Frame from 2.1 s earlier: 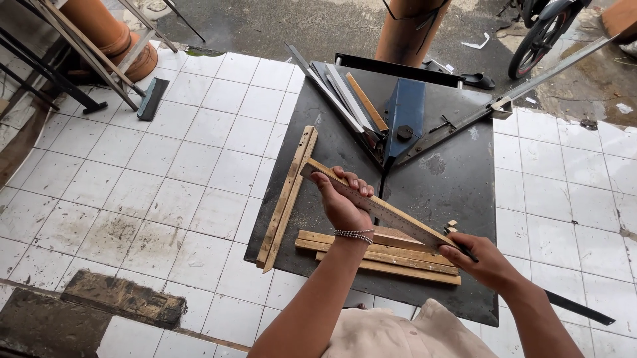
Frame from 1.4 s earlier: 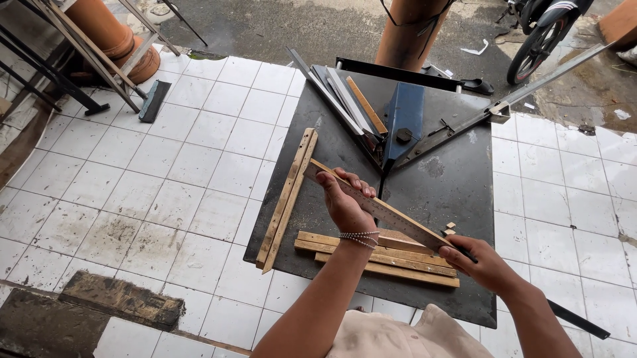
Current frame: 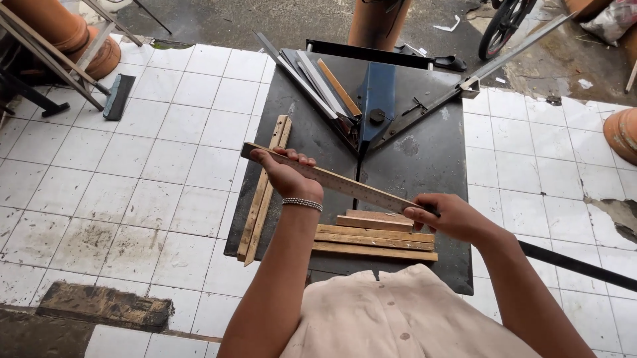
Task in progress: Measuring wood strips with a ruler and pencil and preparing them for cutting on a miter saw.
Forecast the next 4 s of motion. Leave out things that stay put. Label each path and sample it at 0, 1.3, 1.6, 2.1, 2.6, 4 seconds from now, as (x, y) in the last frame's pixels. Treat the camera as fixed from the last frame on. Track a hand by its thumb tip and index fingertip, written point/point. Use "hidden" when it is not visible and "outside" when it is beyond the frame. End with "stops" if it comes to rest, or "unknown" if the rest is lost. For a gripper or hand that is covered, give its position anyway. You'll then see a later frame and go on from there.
light wooden strip with mitered tip: (333, 176) (345, 187) stops
long steel ruler: (438, 219) (474, 226) (475, 223) (475, 214) (474, 215) (471, 219)
black pencil: (430, 209) (476, 187) (482, 187) (483, 186) (479, 187) (474, 194)
left hand: (254, 153)/(282, 153) (261, 170)/(283, 168) (262, 173)/(283, 170) (261, 172)/(281, 168) (261, 174)/(282, 170) (258, 176)/(279, 173)
right hand: (407, 209)/(410, 221) (460, 190)/(448, 193) (462, 187)/(453, 193) (459, 183)/(456, 191) (455, 185)/(452, 193) (452, 190)/(449, 198)

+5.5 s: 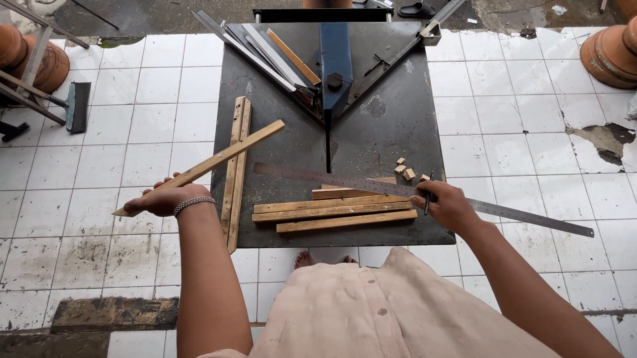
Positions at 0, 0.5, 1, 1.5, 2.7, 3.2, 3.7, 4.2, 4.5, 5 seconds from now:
light wooden strip with mitered tip: (202, 168) (297, 183) (287, 196) (292, 199) (298, 183) (290, 132) (378, 94) (365, 81) stops
long steel ruler: (423, 196) (420, 220) (413, 208) (422, 220) stops
black pencil: (428, 197) (390, 224) (398, 204) (399, 223) (362, 225) stops
square-ended wooden strip: (346, 221) (346, 221) (347, 210) (355, 209) (347, 210) stops
left hand: (128, 206)/(148, 194) (215, 198)/(237, 191) (200, 206)/(226, 198) (207, 206)/(233, 200) (220, 178)/(242, 176) (247, 105)/(262, 101) (293, 136)/(293, 132) (297, 131)/(296, 116) stops
right hand: (413, 195)/(416, 189) (381, 234)/(380, 221) (381, 209)/(389, 199) (384, 230)/(384, 216) (410, 193)/(404, 187) (330, 177)/(326, 167) (360, 115)/(366, 121) (356, 96)/(362, 103) (346, 105)/(354, 87) (342, 108)/(359, 92)

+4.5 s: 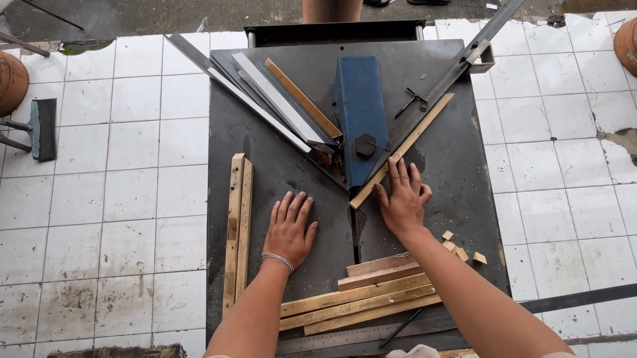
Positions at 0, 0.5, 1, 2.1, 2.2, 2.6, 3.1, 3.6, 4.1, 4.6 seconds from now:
left hand: (315, 223)/(311, 199) (316, 225)/(312, 201) (318, 225)/(313, 201) (320, 229)/(314, 204) (318, 227)/(315, 204) (315, 225)/(316, 204) (314, 223)/(316, 202) (314, 216)/(315, 196) (315, 217)/(316, 197) (341, 231)/(322, 213)

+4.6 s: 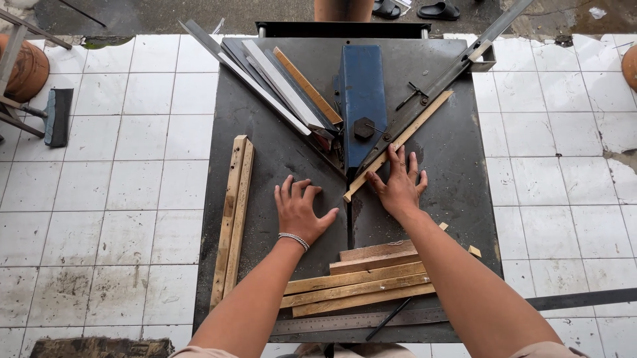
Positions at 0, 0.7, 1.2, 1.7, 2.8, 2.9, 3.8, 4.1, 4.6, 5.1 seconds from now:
small wood offcut: (347, 197) (475, 226) (458, 227) stops
left hand: (335, 212)/(318, 192) (478, 229)/(474, 224) (403, 203)/(398, 204) (313, 210)/(283, 173) (312, 209)/(284, 172) (312, 209)/(284, 172) (312, 206)/(285, 169) (312, 204)/(285, 168) (313, 192)/(285, 157) (313, 211)/(285, 175)

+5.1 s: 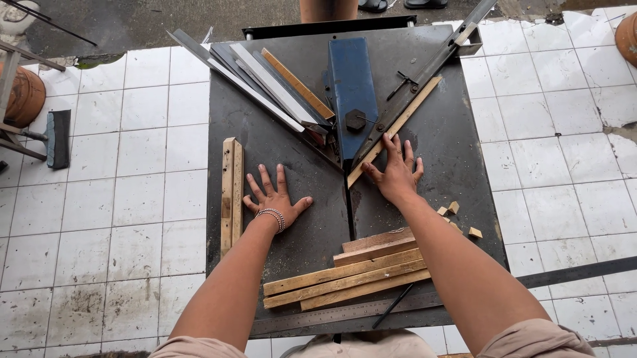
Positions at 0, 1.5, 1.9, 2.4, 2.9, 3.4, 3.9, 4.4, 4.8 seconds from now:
metal sliding fence stop: (468, 40) (468, 40) (468, 40) (475, 30) (469, 43) (466, 53) (452, 66) (446, 71) (447, 70)
left hand: (311, 199)/(281, 166) (421, 131)/(414, 125) (424, 125)/(423, 122) (417, 133)/(419, 124) (418, 125)/(423, 121) (421, 124)/(423, 117) stops
right hand: (365, 164)/(385, 136) (406, 159)/(412, 153) (484, 47)/(486, 44) (461, 35)/(459, 37) (466, 27)/(466, 26) (461, 25)/(452, 25) (441, 47)/(436, 49) (425, 72)/(435, 64) (427, 66)/(435, 60)

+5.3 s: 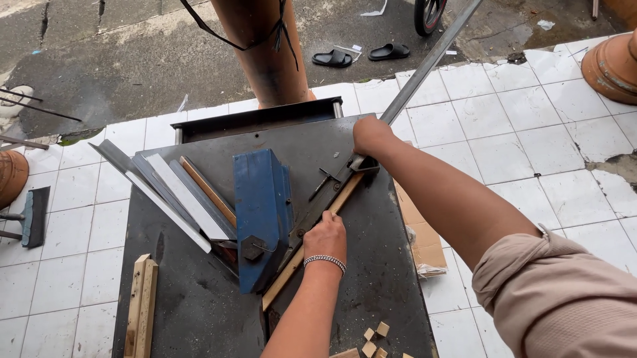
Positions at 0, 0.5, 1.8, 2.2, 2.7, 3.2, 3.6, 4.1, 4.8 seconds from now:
light wooden strip with mitered tip: (310, 240) (311, 241) (310, 259) (329, 344) outside outside outside outside outside
left hand: (331, 239)/(333, 223) (331, 242)/(334, 223) (297, 296)/(298, 277) outside outside outside outside outside outside
right hand: (355, 147)/(367, 142) (350, 150)/(363, 141) outside outside outside outside outside outside outside

